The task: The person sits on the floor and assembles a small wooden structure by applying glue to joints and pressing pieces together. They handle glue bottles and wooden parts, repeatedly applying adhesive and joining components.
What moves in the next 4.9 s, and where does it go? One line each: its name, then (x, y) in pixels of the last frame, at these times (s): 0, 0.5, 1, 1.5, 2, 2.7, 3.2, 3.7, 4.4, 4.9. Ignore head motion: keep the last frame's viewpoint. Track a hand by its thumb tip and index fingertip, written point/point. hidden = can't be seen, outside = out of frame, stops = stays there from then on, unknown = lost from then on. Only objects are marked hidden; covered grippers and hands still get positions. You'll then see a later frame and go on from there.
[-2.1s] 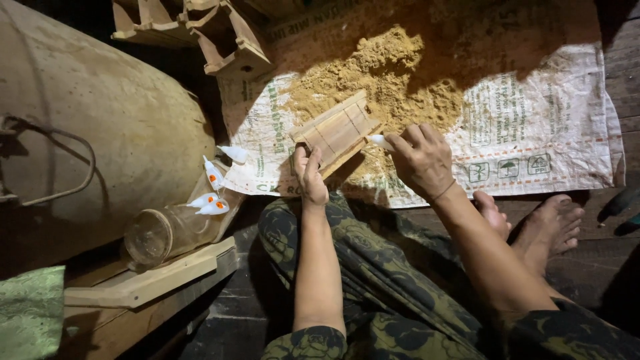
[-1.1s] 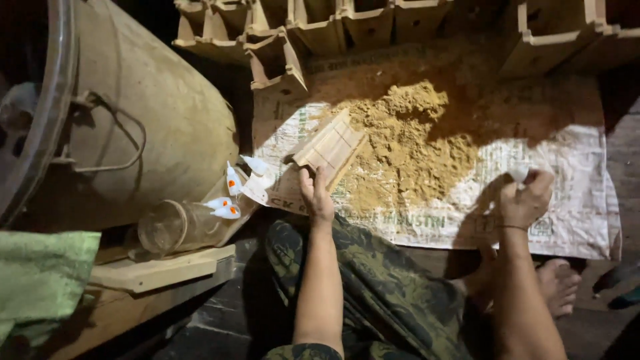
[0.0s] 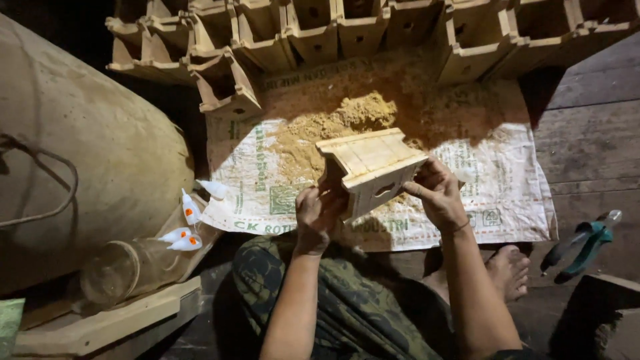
small wooden box structure: (373, 172) (371, 167) (359, 174) (319, 173) (331, 186) (338, 193) stops
left hand: (339, 209)/(343, 202) (340, 194)/(338, 197) (345, 209)/(334, 197) (296, 191)/(295, 195) (302, 177)/(304, 193) (312, 197)/(315, 193) (317, 197)/(317, 187) (316, 200)/(315, 189) (320, 192)/(320, 180) (325, 187)/(324, 172)
right hand: (401, 186)/(412, 157) (402, 189)/(413, 160) (389, 179)/(398, 161) (387, 145)/(387, 133) (387, 151)/(388, 148) (375, 183)/(379, 171) (373, 187)/(375, 167) (368, 187)/(373, 163) (389, 170)/(392, 167) (372, 179)/(378, 169)

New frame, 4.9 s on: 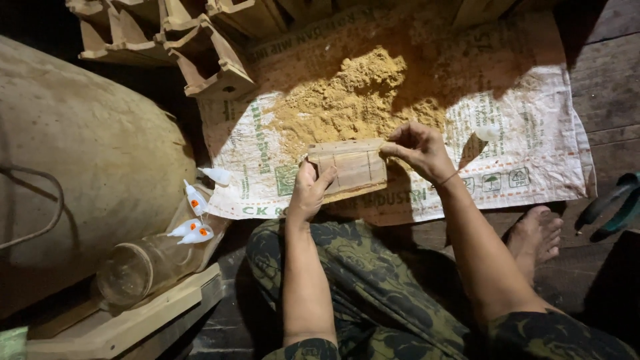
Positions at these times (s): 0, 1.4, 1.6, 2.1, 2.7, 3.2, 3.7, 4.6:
left hand: (332, 165)/(330, 148) (327, 173)/(324, 162) (332, 166)/(329, 150) (332, 169)/(327, 153) (332, 172)/(328, 157) (335, 168)/(329, 149) (338, 169)/(333, 150) (338, 179)/(327, 158)
right hand: (383, 150)/(389, 138) (390, 131)/(392, 122) (411, 134)/(416, 135) (373, 148)/(378, 143) (400, 130)/(396, 121) (398, 134)/(403, 135) (373, 142)/(374, 136) (384, 143)/(389, 143)

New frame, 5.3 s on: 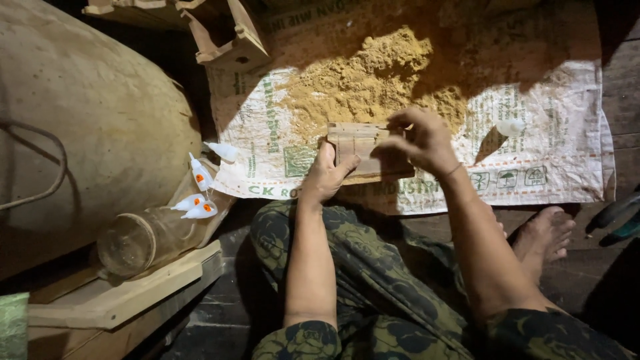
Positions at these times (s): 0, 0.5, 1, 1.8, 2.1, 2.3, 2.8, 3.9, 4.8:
small wooden box structure: (367, 152) (370, 153) (371, 153) (371, 155) (373, 149) (373, 148) (372, 147) (362, 150) (354, 175)
left hand: (353, 166)/(341, 143) (354, 163)/(341, 138) (353, 165)/(340, 142) (354, 163)/(344, 140) (354, 164)/(344, 145) (357, 166)/(343, 144) (362, 159)/(350, 136) (354, 158)/(344, 153) (349, 191)/(336, 177)
right hand: (386, 136)/(391, 125) (408, 114)/(408, 108) (426, 119)/(430, 120) (410, 108)/(410, 105) (434, 121)/(434, 123) (426, 114)/(432, 120) (348, 155)/(350, 133) (355, 140)/(357, 128) (398, 152)/(402, 146)

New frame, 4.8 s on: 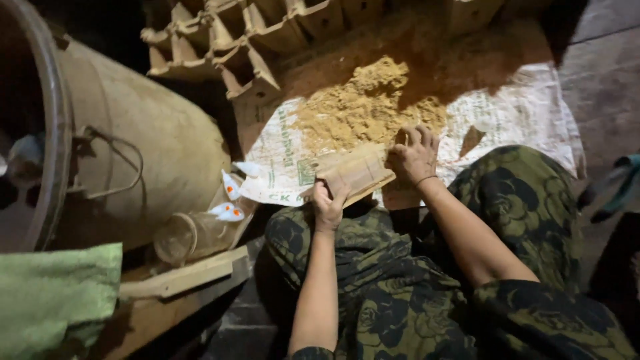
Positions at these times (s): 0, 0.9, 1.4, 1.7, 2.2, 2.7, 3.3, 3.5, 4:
left hand: (350, 187)/(338, 177) (335, 183)/(330, 181) (339, 181)/(331, 170) (329, 181)/(325, 170) (333, 175)/(328, 166) (336, 181)/(331, 177) (342, 176)/(332, 174) (342, 174)/(331, 174) (330, 177)/(325, 167)
right hand: (390, 155)/(394, 151) (321, 178)/(321, 167) (319, 183)/(317, 166) (313, 186)/(311, 167) (315, 186)/(313, 166) (322, 185)/(321, 165) (336, 180)/(336, 166) (336, 179)/(335, 162) (316, 178)/(311, 158)

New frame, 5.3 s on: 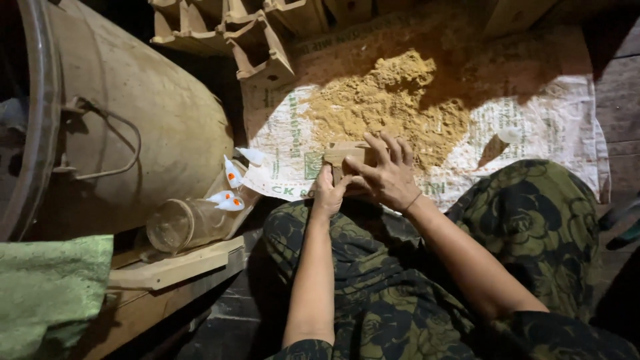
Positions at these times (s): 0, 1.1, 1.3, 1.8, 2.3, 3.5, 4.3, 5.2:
right hand: (349, 178)/(349, 159) (422, 146)/(425, 144) (411, 149)/(413, 146) (394, 152)/(398, 134) (414, 142)/(412, 134) (418, 147)/(415, 136) (391, 144)/(392, 138) (418, 148)/(422, 145)

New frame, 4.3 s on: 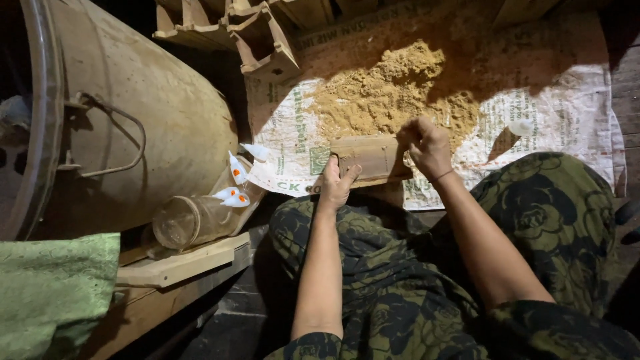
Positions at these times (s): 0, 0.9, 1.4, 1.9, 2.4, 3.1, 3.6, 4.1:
right hand: (398, 137)/(398, 132) (425, 141)/(429, 138) (381, 137)/(379, 126) (428, 131)/(429, 132) (404, 126)/(403, 128) (370, 135)/(368, 122) (371, 137)/(367, 120) (334, 170)/(328, 155)

